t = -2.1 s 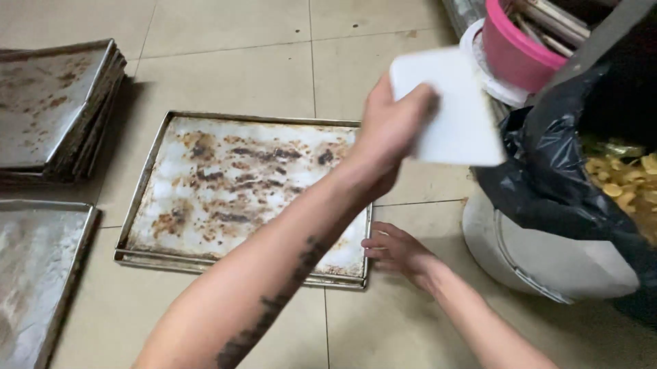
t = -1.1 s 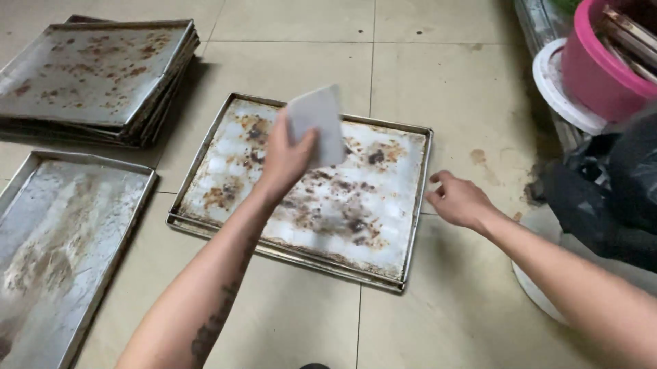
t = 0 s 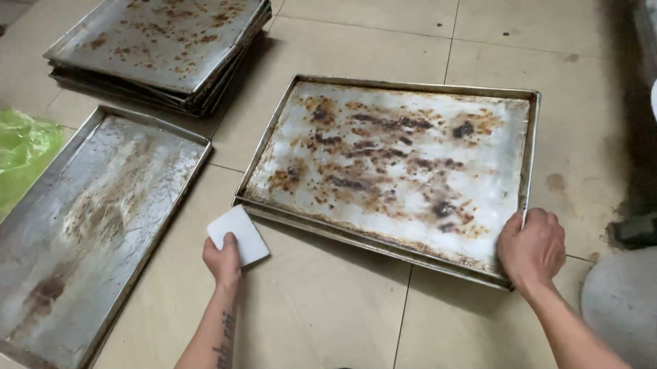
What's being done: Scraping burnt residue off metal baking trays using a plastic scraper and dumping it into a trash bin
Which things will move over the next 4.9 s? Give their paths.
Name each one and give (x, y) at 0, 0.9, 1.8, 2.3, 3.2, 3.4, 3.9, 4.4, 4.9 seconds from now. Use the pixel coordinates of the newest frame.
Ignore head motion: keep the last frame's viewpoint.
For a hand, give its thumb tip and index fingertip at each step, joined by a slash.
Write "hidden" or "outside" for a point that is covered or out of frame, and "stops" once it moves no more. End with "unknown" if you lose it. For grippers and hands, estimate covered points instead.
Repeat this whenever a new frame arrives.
white plastic scraper: (239, 236) (292, 216) (249, 244) (247, 243) (236, 246) (237, 250) (198, 246) (228, 171) (275, 208)
shallow baking tray with dark burnt spots: (388, 172) (382, 152) (295, 87) (140, 84) stops
shallow baking tray with brown burnt streaks: (349, 240) (349, 240) (349, 240) (349, 240) (354, 157) (357, 133) (375, 177) (368, 217) (358, 227)
left hand: (230, 233)/(226, 233) (279, 219)/(285, 219) (242, 242)/(232, 246) (240, 240)/(229, 244) (235, 240)/(218, 249) (234, 243)/(218, 251) (194, 242)/(187, 252) (218, 178)/(216, 175) (275, 218)/(268, 207)
right hand: (517, 216)/(524, 223) (517, 189)/(517, 215) (375, 80)/(369, 89) (215, 70)/(223, 62) (457, 194)/(467, 202) (451, 144)/(447, 146) (487, 212)/(482, 215) (469, 298)/(476, 276) (464, 312)/(472, 282)

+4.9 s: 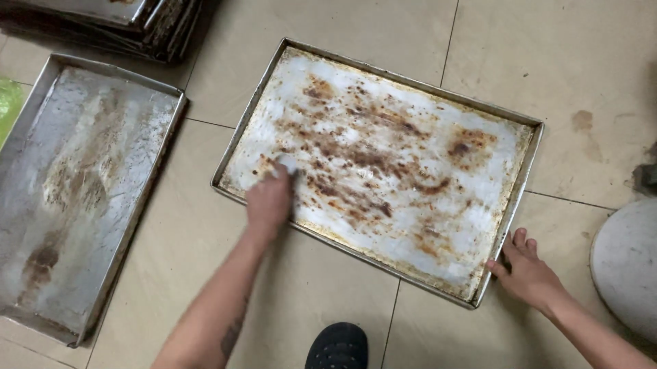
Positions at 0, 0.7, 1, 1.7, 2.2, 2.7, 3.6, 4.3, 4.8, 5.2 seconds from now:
white plastic scraper: (286, 168) (237, 161) (245, 142) (276, 127) (296, 90) (334, 115) (358, 103) (418, 112) (432, 113) (511, 160)
shallow baking tray with brown burnt streaks: (378, 167) (396, 177) (389, 177) (390, 183) (379, 182) (379, 184) (377, 180) (365, 177) (355, 171) (356, 171)
left hand: (287, 181)/(278, 168) (235, 165)/(228, 160) (237, 150)/(234, 144) (282, 134)/(278, 128) (295, 92)/(289, 90) (327, 112)/(330, 102) (351, 105)/(355, 95) (411, 121)/(403, 108) (430, 118)/(424, 111) (505, 158)/(506, 155)
right hand: (492, 263)/(503, 232) (504, 225)/(541, 200) (501, 233)/(539, 205) (503, 240)/(541, 214) (497, 243)/(534, 215) (496, 245)/(532, 218) (491, 247)/(530, 216) (482, 245)/(521, 213) (473, 241)/(511, 209) (469, 237)/(507, 209)

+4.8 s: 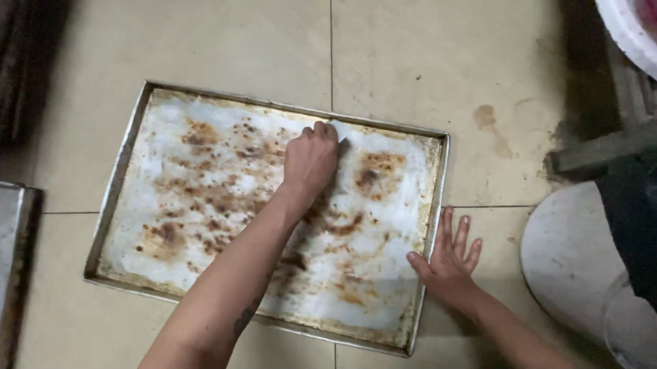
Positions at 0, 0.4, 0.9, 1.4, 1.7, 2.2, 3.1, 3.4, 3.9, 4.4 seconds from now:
white plastic scraper: (335, 135) (425, 172) (203, 141) (385, 260) (240, 209) (345, 258) (232, 249) (289, 273) (378, 291) (372, 261)
shallow baking tray with brown burnt streaks: (272, 213) (276, 215) (281, 219) (279, 232) (278, 250) (258, 261) (267, 265) (266, 256) (265, 245) (255, 337)
left hand: (335, 141)/(326, 135) (418, 172)/(420, 166) (203, 155)/(211, 143) (374, 267)/(372, 246) (243, 224)/(233, 212) (335, 269)/(330, 261) (244, 257)/(227, 224) (298, 281)/(279, 245) (380, 305)/(372, 278) (380, 265)/(373, 227)
right hand: (411, 258)/(443, 214) (406, 256)/(438, 215) (404, 258)/(440, 214) (416, 243)/(439, 216) (415, 246)/(439, 213) (404, 273)/(417, 228) (395, 293)/(408, 253) (396, 288)/(397, 284) (395, 284)/(391, 282) (416, 267)/(413, 269)

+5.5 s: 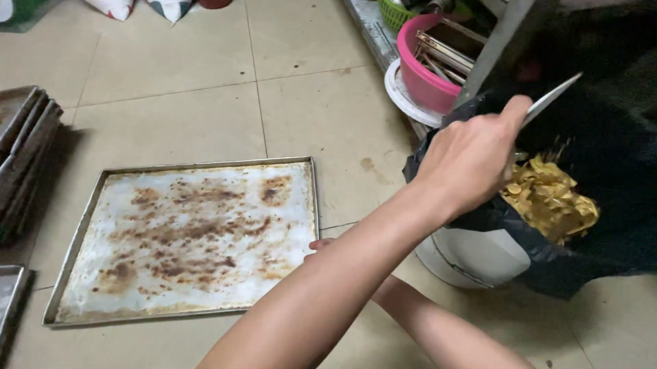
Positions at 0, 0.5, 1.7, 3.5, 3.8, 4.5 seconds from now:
white plastic scraper: (546, 101) (365, 109) outside hidden (171, 350) outside
shallow baking tray with brown burnt streaks: (195, 238) (218, 229) outside hidden outside hidden
deep grey metal baking tray: (9, 297) (9, 297) (9, 297) outside outside outside
left hand: (508, 142)/(514, 115) (348, 144)/(345, 115) outside unknown
right hand: (368, 237)/(365, 236) (352, 259)/(360, 254) (169, 165)/(181, 173) outside/(21, 176) outside/(24, 164) (181, 172)/(180, 180)

